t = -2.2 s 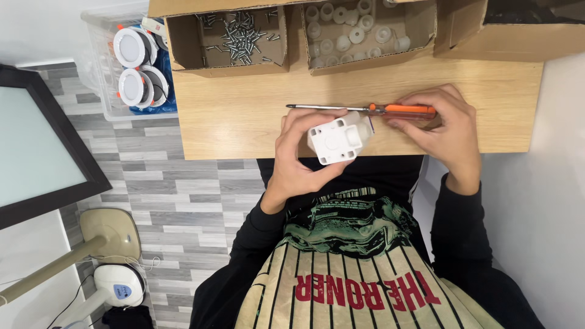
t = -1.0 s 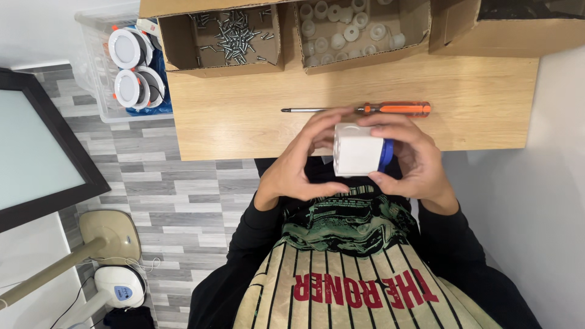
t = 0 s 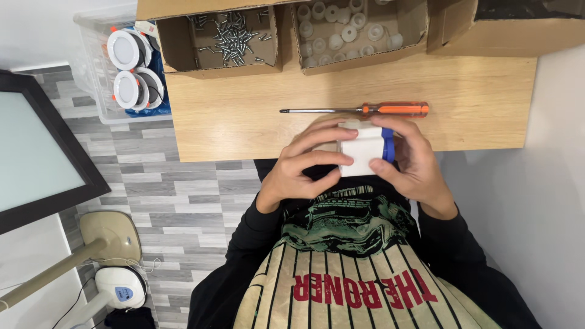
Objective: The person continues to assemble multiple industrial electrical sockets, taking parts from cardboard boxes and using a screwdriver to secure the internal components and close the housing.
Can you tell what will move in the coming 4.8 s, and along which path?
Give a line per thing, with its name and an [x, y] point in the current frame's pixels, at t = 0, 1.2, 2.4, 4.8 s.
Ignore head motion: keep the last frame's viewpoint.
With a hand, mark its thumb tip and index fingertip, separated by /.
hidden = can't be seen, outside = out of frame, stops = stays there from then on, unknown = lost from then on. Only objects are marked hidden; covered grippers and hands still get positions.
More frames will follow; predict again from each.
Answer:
assembled white and blue socket: [365, 150] [364, 150] [195, 141] hidden
left hand: [348, 167]/[356, 162] [350, 174]/[359, 163] [222, 165]/[186, 108] outside
right hand: [375, 161]/[380, 118] [372, 161]/[378, 117] [373, 149]/[378, 140] [415, 80]/[425, 73]

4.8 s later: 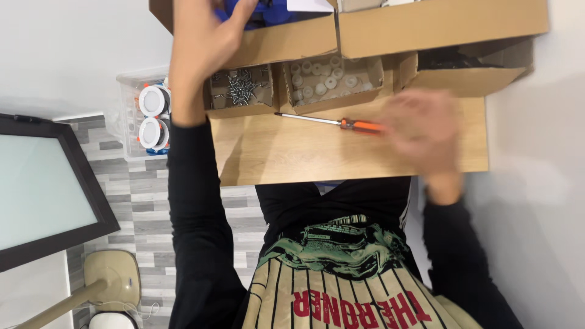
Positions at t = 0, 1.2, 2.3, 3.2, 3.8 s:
black rubber gasket: hidden hidden hidden [344, 165] [332, 173]
left hand: [249, 2]/[228, 5] [349, 185]/[329, 172] [344, 182]/[322, 150] [320, 173]/[317, 154] [316, 171]/[324, 173]
right hand: [382, 112]/[389, 106] [439, 63]/[465, 66] [474, 48]/[476, 49] [351, 163]/[355, 152] [345, 170]/[348, 159]

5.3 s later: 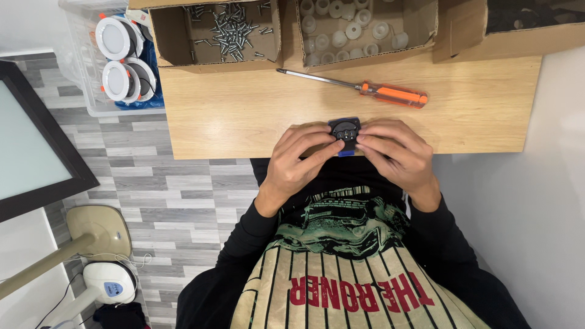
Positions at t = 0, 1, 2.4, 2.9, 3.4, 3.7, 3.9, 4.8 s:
blue socket cover with black insert: [346, 136] [346, 138] [344, 141] [345, 143] [341, 141] [335, 143] [312, 147] [308, 142]
black rubber gasket: [346, 134] [346, 135] [344, 140] [345, 143] [341, 140] [335, 142] [312, 146] hidden
white socket housing: hidden hidden hidden hidden hidden hidden outside [336, 141]
left hand: [338, 142]/[343, 145] [343, 148]/[342, 141] [346, 167]/[335, 137] [346, 165]/[347, 117] [349, 162]/[339, 123] [342, 163]/[326, 122] [321, 171]/[291, 133] [312, 160]/[300, 119]
right hand: [359, 138]/[358, 137] [357, 138]/[357, 137] [358, 152]/[358, 153] [368, 141]/[366, 137] unknown

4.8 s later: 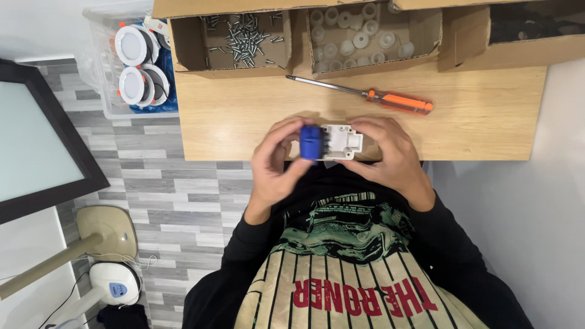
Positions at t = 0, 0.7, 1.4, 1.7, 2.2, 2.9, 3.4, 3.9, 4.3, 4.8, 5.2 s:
blue socket cover with black insert: [313, 143] [343, 141] [341, 141] [341, 143] [343, 143] [342, 141] [338, 143] [339, 146] [341, 145] [339, 146] [335, 147]
small white cable grommet: hidden hidden hidden hidden hidden hidden hidden hidden [385, 88] [387, 140] [364, 142]
left hand: [315, 160]/[305, 120] [357, 153]/[341, 131] [352, 156]/[349, 130] [350, 160]/[347, 121] [349, 158]/[352, 126] [349, 158]/[356, 137] [342, 157]/[349, 136] [347, 159]/[350, 139] [349, 156]/[353, 139] [352, 158]/[354, 138] [353, 162]/[350, 138]
right hand: [339, 151]/[353, 123] [338, 156]/[353, 118] [339, 155]/[354, 123] [348, 155]/[358, 128] [351, 151]/[359, 126] [363, 136]/[372, 101] [326, 45]/[346, 59] [317, 42]/[333, 44] [371, 111]/[389, 86] [383, 145]/[386, 129] [366, 146]/[365, 134]

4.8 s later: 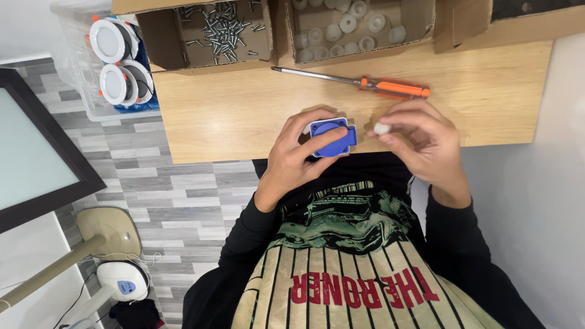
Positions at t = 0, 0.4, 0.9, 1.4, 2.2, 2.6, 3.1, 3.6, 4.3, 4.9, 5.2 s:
orange-handled screwdriver: [360, 83] [360, 83] [360, 83] [360, 83] [360, 83] [360, 83] [360, 83] [365, 83] [371, 89] [407, 101] [335, 58]
blue socket cover with black insert: [332, 138] [327, 140] [325, 143] [332, 150] [334, 165] [338, 175] [345, 163] [343, 150] [348, 146] [347, 142] [348, 138]
white socket housing: [330, 138] [328, 139] [329, 140] [335, 142] [337, 153] [343, 159] [348, 151] [342, 145] [346, 141] [346, 138] [347, 136]
small white cable grommet: [382, 129] [358, 133] [355, 137] [358, 138] hidden hidden hidden hidden hidden hidden hidden
left hand: [346, 150]/[347, 129] [348, 154]/[343, 130] [345, 156]/[340, 136] [346, 157]/[347, 147] [344, 173]/[345, 167] [348, 186]/[353, 183] [356, 166]/[360, 162] [353, 159]/[356, 145] [358, 158]/[356, 140] [357, 152]/[355, 133] [360, 152]/[354, 129]
right hand: [378, 134]/[381, 117] [360, 136]/[359, 124] [356, 140]/[355, 129] [358, 140]/[359, 130] [364, 165]/[362, 138] [371, 155]/[367, 161] [396, 107]/[401, 107] [394, 87]/[407, 59] [433, 89]/[424, 81] [499, 125]/[484, 80] [403, 88]/[418, 43]

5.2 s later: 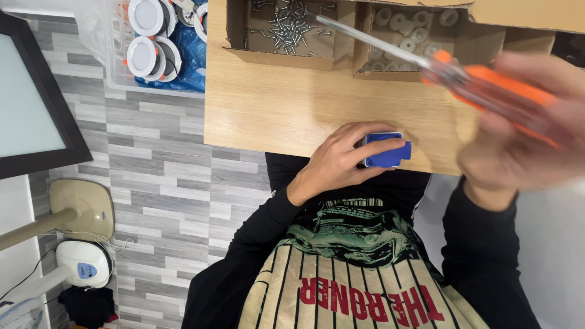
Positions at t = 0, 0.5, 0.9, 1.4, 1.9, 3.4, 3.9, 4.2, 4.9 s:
orange-handled screwdriver: [435, 67] [365, 34] [370, 30] [433, 75] [471, 148] [477, 163] [505, 164] [540, 155] [508, 121]
small metal screw: hidden hidden hidden [320, 19] [330, 105] [343, 138] [359, 150] [379, 149] [413, 137]
left hand: [390, 165]/[398, 141] [392, 162]/[401, 140] [393, 162]/[401, 140] [394, 164]/[401, 140] [327, 130]/[321, 102] [341, 142]/[336, 135] [363, 160]/[361, 151] [404, 181]/[396, 120] [410, 175]/[403, 130]
right hand: [494, 103]/[504, 70] [387, 54]/[409, 42] [403, 49]/[433, 34] [495, 106]/[538, 104] [555, 182]/[581, 164] [552, 181]/[565, 169] outside/[566, 154] outside/[567, 155] outside/[533, 94]

